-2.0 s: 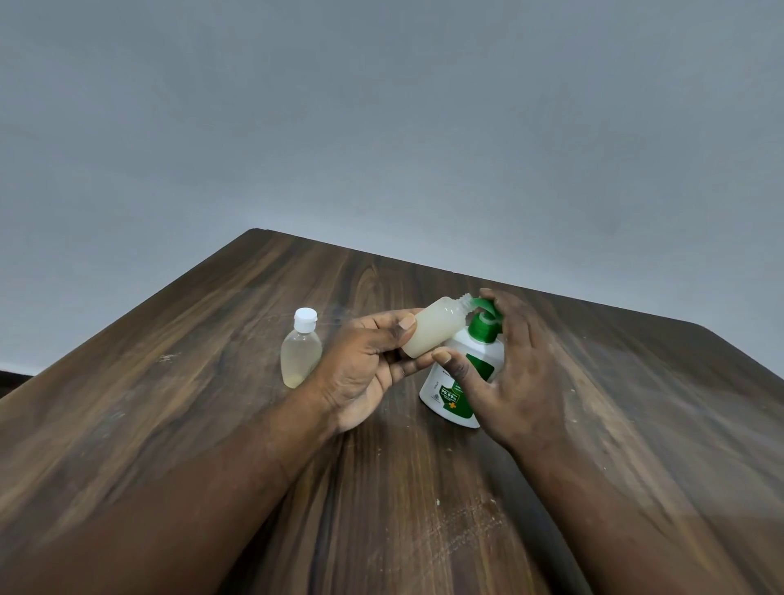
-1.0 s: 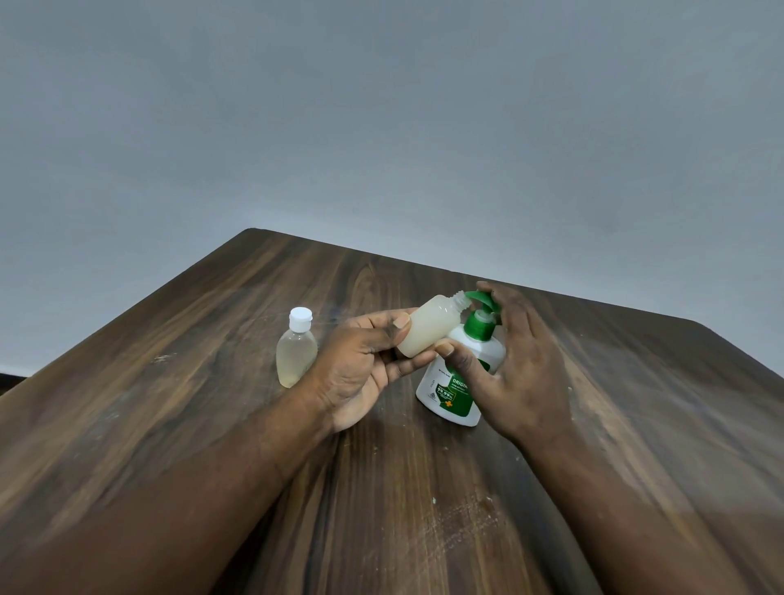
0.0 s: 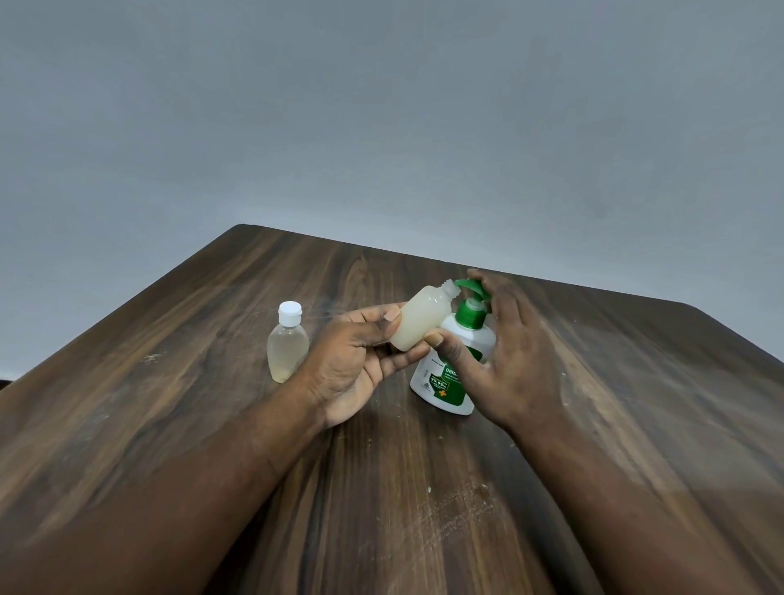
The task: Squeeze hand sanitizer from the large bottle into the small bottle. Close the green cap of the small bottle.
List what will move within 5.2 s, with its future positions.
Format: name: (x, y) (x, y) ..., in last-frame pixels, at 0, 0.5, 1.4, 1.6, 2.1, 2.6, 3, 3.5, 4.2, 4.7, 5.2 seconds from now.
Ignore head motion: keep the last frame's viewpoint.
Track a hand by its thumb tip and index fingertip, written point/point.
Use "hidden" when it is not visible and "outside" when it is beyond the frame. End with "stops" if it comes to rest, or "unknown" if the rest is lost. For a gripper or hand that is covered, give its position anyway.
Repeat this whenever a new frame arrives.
small bottle of cloudy liquid: (423, 315) (421, 314) (422, 314) (423, 313) (422, 315) (424, 315) (424, 315) (412, 308) (380, 348) (290, 396) (303, 400)
left hand: (397, 315)/(415, 314) (395, 313)/(416, 313) (396, 314)/(415, 313) (395, 314)/(415, 312) (398, 316)/(419, 314) (398, 316)/(417, 314) (397, 316)/(419, 314) (387, 313)/(405, 310) (374, 384)/(379, 333) (307, 429)/(295, 385) (328, 431)/(304, 390)
right hand: (437, 326)/(473, 275) (435, 326)/(474, 277) (435, 329)/(472, 277) (432, 329)/(472, 278) (437, 328)/(476, 275) (435, 330)/(474, 276) (432, 330)/(472, 281) (463, 328)/(511, 276) (373, 369)/(405, 325) (344, 371)/(362, 328) (349, 391)/(351, 376)

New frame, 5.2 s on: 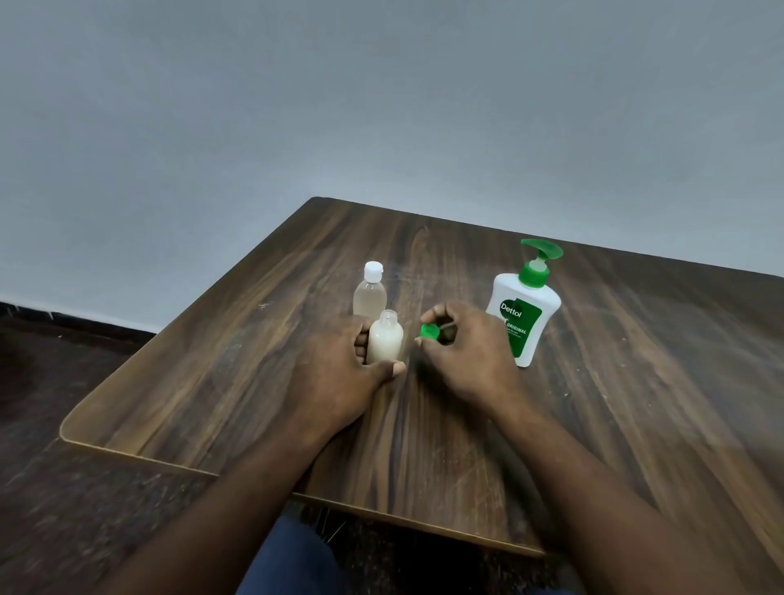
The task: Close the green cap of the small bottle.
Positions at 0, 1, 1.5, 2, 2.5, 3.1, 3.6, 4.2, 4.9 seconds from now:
small bottle of cloudy liquid: (385, 341) (386, 343) (386, 343) (386, 343) (387, 344) (384, 343) (383, 342) (383, 342) (369, 335)
green cap: (429, 332) (390, 307) (389, 309) (387, 319) (389, 311) (388, 311) (388, 310) (388, 311) (373, 307)
left hand: (405, 367)/(385, 333) (401, 361)/(380, 344) (400, 358)/(380, 326) (401, 360)/(381, 331) (401, 361)/(382, 333) (400, 359)/(383, 329) (400, 356)/(380, 327) (396, 357)/(379, 341) (384, 348)/(363, 329)
right hand: (421, 338)/(423, 325) (381, 321)/(389, 304) (360, 323)/(393, 304) (373, 321)/(382, 283) (374, 325)/(380, 307) (375, 327)/(375, 293) (367, 321)/(389, 305) (383, 321)/(385, 305) (389, 280)/(401, 280)

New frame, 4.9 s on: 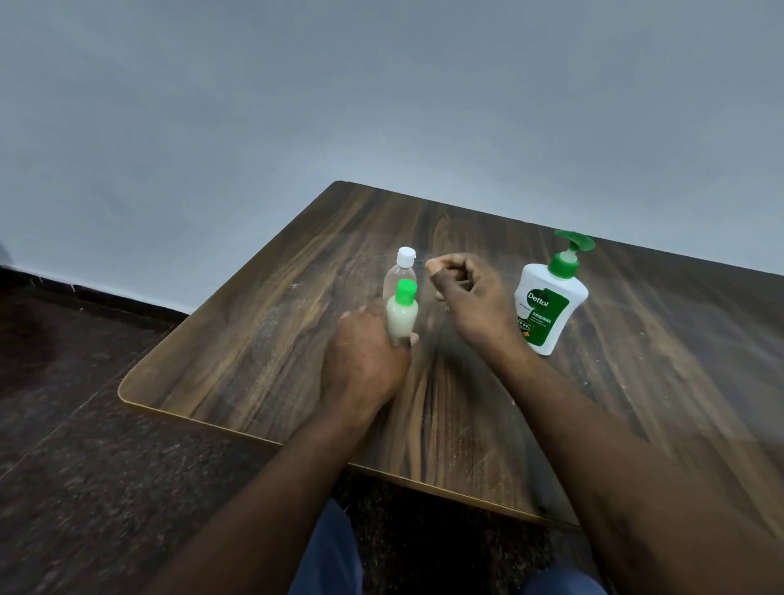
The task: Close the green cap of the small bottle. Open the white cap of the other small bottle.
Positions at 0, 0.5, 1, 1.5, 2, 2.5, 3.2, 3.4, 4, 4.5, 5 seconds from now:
small bottle of cloudy liquid: (401, 318) (377, 293) (410, 283) stops
green cap: (405, 291) (379, 266) (414, 256) stops
small clear bottle: (397, 282) (426, 300) (458, 311) (460, 312) (456, 317) (453, 316) (453, 315) (452, 315) (455, 317) (454, 316) (419, 287)
white cap: (405, 256) (428, 271) (471, 281) (484, 285) (494, 292) (490, 291) (488, 287) (486, 287) (487, 285) (486, 284) (466, 306)
left hand: (414, 330)/(394, 311) (389, 304)/(363, 287) (397, 306)/(399, 284) (462, 334)/(455, 317) (459, 328)/(460, 302) (458, 328)/(457, 298) (459, 330)/(452, 312) (459, 332)/(451, 317) (461, 336)/(451, 321) (463, 334)/(449, 323) (427, 301)/(410, 291)
right hand: (423, 265)/(433, 266) (411, 315)/(426, 290) (440, 326)/(461, 296) (468, 321)/(473, 298) (471, 286)/(490, 295) (468, 287)/(492, 289) (468, 291)/(494, 267) (470, 295)/(489, 277) (470, 289)/(491, 264) (473, 285)/(489, 272) (462, 308)/(464, 299)

